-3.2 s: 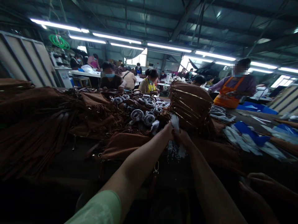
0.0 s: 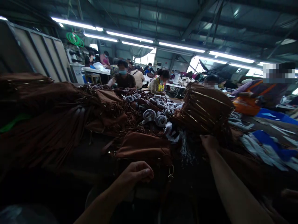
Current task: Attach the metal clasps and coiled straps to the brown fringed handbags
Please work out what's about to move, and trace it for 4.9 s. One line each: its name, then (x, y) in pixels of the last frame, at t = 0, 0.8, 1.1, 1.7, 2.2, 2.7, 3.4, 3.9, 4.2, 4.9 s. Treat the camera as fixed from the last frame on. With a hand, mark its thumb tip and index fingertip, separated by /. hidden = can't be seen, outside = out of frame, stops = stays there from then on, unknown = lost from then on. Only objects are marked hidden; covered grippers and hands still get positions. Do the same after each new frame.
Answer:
coiled strap in white wrap: (149, 116) (149, 116) (149, 116) (149, 116) (149, 116) (149, 116) (149, 116) (147, 117) (150, 115) (146, 139)
left hand: (152, 169)/(152, 173) (149, 169)/(149, 170) (149, 167)/(149, 166) (159, 161)/(162, 158) (159, 159)/(159, 158) (163, 158)/(161, 159) (159, 147)/(157, 152) (143, 119)/(145, 119) (147, 119)/(148, 119) (140, 144)/(142, 143)
right hand: (201, 136)/(202, 139) (199, 139)/(202, 140) (201, 135)/(204, 135) (160, 171)/(158, 177) (158, 168)/(158, 174) (159, 165)/(158, 165) (159, 150)/(158, 151) (159, 148)/(157, 149) stops

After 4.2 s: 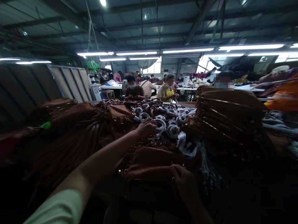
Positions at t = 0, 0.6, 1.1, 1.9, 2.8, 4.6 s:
brown fringed handbag: (153, 164) (156, 171) (158, 166) (159, 169) (155, 165) (150, 163)
coiled strap in white wrap: (159, 126) (157, 157) (151, 155) (149, 165) (151, 163) (147, 161)
left hand: (155, 132)/(156, 132) (150, 162)/(152, 160) (158, 158)/(153, 155) (158, 152)/(160, 153) (166, 157)/(166, 158) (169, 160)/(173, 159)
right hand: (172, 167)/(170, 167) (172, 167)/(169, 167) (173, 167)/(170, 168) (170, 167)/(168, 170) (167, 163)/(168, 172) (173, 159)/(173, 158)

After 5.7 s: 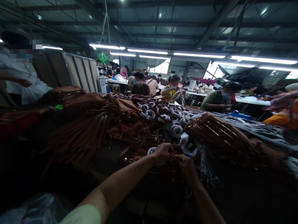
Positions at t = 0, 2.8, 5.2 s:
brown fringed handbag: (156, 159) (164, 165) hidden
brown fringed handbag: (125, 130) (125, 130) (133, 130)
left hand: (172, 157)/(173, 153) (140, 156)/(136, 155) (121, 129)/(119, 134)

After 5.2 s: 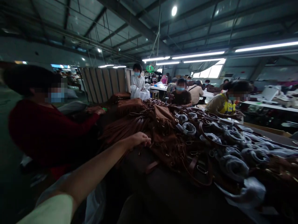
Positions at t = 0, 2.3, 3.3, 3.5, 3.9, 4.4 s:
brown fringed handbag: (165, 142) (198, 217) (193, 209) (198, 208) (200, 211) (198, 199)
left hand: (153, 139)/(150, 143) outside outside outside (159, 196)/(157, 189) (206, 219)/(207, 216)

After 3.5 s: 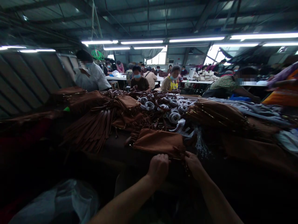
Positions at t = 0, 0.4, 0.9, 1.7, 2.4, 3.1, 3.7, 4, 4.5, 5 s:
left hand: (166, 161)/(165, 161) (138, 150)/(136, 147) (163, 144)/(164, 143) unknown
right hand: (180, 153)/(179, 155) (180, 151)/(179, 153) (174, 149)/(178, 147) (175, 145)/(179, 149) (176, 145)/(179, 150) (176, 145)/(174, 141) (172, 145)/(170, 144) (198, 155)/(197, 155) (212, 168)/(209, 166) (230, 168)/(229, 170)

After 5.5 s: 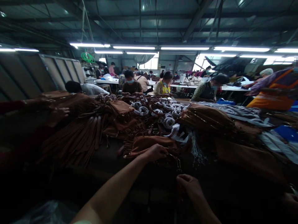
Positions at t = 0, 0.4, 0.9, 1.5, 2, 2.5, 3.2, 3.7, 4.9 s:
coiled strap in white wrap: (143, 111) (143, 111) (143, 111) (143, 111) (143, 111) (143, 111) (147, 122) (150, 140) (142, 142)
left hand: (166, 157)/(169, 156) (166, 157)/(168, 155) (165, 156)/(169, 156) (166, 152)/(167, 154) (165, 146)/(164, 148) (149, 121)/(149, 120) (154, 120)/(148, 120) (153, 146)/(151, 144) (162, 144)/(162, 144)
right hand: (177, 177)/(176, 179) (178, 179)/(177, 180) (175, 178)/(175, 179) (173, 175)/(171, 170) (165, 147)/(164, 148) (163, 146)/(162, 148) (164, 146)/(163, 148) (165, 146)/(163, 147) (164, 147)/(162, 150)

